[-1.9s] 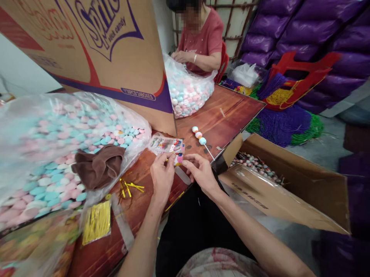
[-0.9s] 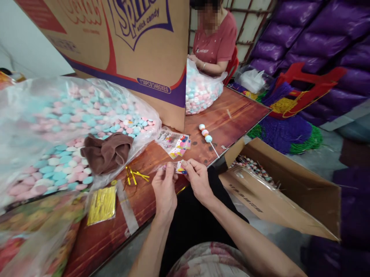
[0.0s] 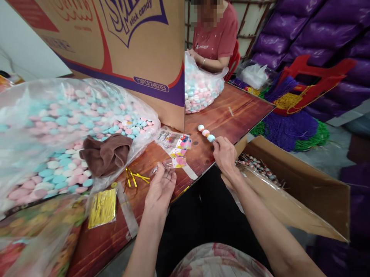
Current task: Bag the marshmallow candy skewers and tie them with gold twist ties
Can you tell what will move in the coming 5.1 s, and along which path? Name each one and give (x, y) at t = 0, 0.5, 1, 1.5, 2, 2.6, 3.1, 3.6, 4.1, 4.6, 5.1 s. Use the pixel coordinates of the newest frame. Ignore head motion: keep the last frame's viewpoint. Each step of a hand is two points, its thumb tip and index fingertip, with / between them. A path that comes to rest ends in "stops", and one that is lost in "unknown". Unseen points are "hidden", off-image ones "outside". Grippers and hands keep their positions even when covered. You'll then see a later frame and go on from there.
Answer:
clear printed candy bag: (170, 164) (163, 163) (162, 165) (162, 168) (163, 165) (167, 166) (169, 169) (167, 170) (169, 169) (162, 164) (159, 166)
marshmallow candy skewer: (206, 134) (197, 158) (194, 169) (191, 173) (193, 170) (191, 150) (184, 148) (180, 148) (180, 147) (192, 167) (194, 174)
left hand: (160, 162)/(164, 164) (153, 163)/(157, 164) (152, 161)/(156, 164) (157, 162)/(159, 166) (161, 163)/(161, 163) (163, 164)/(162, 166) (161, 166)/(161, 168) (162, 169)/(161, 171) (159, 165)/(160, 167) (152, 163)/(157, 165) (153, 162)/(155, 166)
right hand: (216, 142)/(213, 144) (213, 170)/(211, 171) (215, 175)/(209, 176) (212, 178)/(208, 178) (212, 177)/(210, 179) (194, 170)/(196, 175) (186, 167)/(188, 174) (183, 168)/(189, 178) (187, 163)/(193, 176) (213, 177)/(211, 185) (217, 183)/(214, 186)

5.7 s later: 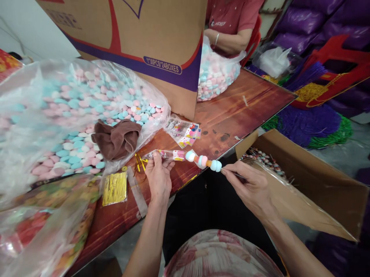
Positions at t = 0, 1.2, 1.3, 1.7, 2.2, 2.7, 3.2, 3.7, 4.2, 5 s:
marshmallow candy skewer: (203, 162) (197, 170) (197, 170) (195, 168) (194, 168) (192, 169) (191, 170) (193, 167) (190, 166) (187, 167)
left hand: (158, 149)/(162, 155) (157, 150)/(162, 156) (156, 151)/(162, 158) (153, 153)/(162, 159) (151, 153)/(157, 159) (154, 154)/(161, 160) (155, 153)/(161, 158) (154, 153)/(159, 158) (169, 153)/(171, 156) (168, 153)/(172, 156)
right hand: (225, 171)/(222, 173) (218, 174)/(217, 179) (218, 175)/(217, 180) (216, 174)/(216, 181) (213, 174)/(214, 184) (212, 178)/(211, 183) (210, 175)/(212, 186) (215, 176)/(213, 178) (209, 177)/(207, 178) (204, 174)/(206, 184)

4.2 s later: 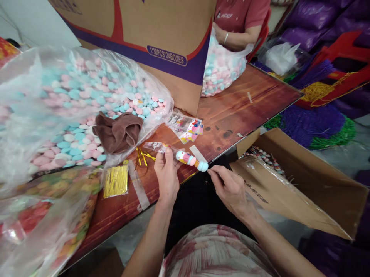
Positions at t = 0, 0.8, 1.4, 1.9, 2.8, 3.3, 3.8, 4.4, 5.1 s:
clear printed candy bag: (165, 150) (164, 151) (169, 147) (172, 142) (163, 151) (164, 154) (163, 154) (162, 156) (165, 150)
marshmallow candy skewer: (192, 161) (188, 162) (187, 161) stops
left hand: (170, 147)/(173, 151) (170, 148)/(174, 150) (178, 150)/(182, 155) (179, 148)/(183, 150) (172, 140)/(178, 147) (173, 143)/(179, 150) (172, 143)/(182, 152) (171, 145)/(183, 152) (182, 150)/(186, 152)
right hand: (211, 172)/(209, 174) (205, 170)/(207, 179) (203, 174)/(203, 180) (199, 172)/(203, 182) (205, 170)/(204, 175) (203, 173)/(202, 177) (208, 167)/(205, 173) (203, 170)/(201, 176) (207, 166)/(203, 170)

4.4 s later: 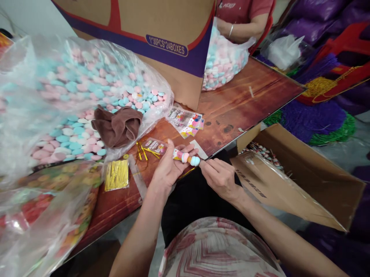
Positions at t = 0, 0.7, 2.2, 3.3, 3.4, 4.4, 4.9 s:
clear printed candy bag: (162, 149) (165, 144) (166, 141) (174, 136) (174, 135) (167, 136) (170, 133)
marshmallow candy skewer: (185, 158) (186, 156) (183, 152) (183, 147) (183, 147) stops
left hand: (171, 139)/(183, 146) (183, 144)/(186, 145) (168, 135)/(176, 139) (181, 140)/(190, 146) (182, 141)/(191, 146) (176, 137)/(184, 141) (178, 138)/(188, 142)
right hand: (203, 164)/(202, 169) (208, 160)/(203, 164) (202, 162)/(199, 169) (192, 160)/(195, 167) (192, 159)/(196, 168) (196, 159)/(193, 165) (190, 156)/(194, 165)

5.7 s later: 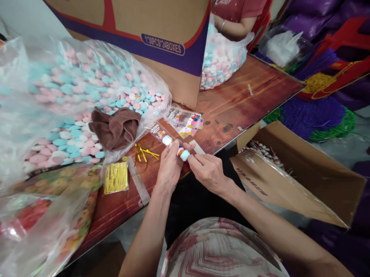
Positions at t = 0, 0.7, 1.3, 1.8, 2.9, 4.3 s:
left hand: (180, 138)/(182, 143) (176, 136)/(180, 140) (176, 139)/(181, 142) (174, 145)/(174, 149) (178, 151)/(175, 155) (177, 140)/(179, 144)
right hand: (193, 157)/(190, 165) (190, 159)/(188, 166) (188, 158)/(187, 165) (190, 153)/(188, 160) (191, 160)/(186, 161) (184, 160)/(185, 169)

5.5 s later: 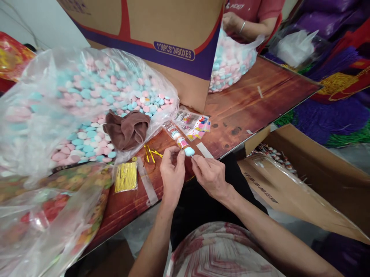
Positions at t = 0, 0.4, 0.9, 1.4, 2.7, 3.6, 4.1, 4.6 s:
clear printed candy bag: (176, 135) (176, 136) (173, 139) (171, 145) (169, 145) (168, 147) (172, 141) (170, 141)
marshmallow candy skewer: (182, 143) (182, 144) (180, 145) (179, 149) (176, 152) (177, 151) (179, 147) (174, 142)
left hand: (183, 151)/(182, 150) (182, 152)/(184, 149) (179, 154)/(182, 155) (183, 159)/(184, 162) (173, 139)/(178, 144) (169, 143)/(173, 145) (182, 145)/(184, 148) (165, 140)/(179, 141)
right hand: (194, 158)/(193, 164) (193, 158)/(193, 163) (194, 158)/(192, 164) (193, 159)/(191, 166) (191, 164)/(184, 156) (193, 163)/(189, 163) (190, 159)/(185, 160) (189, 150)/(189, 158)

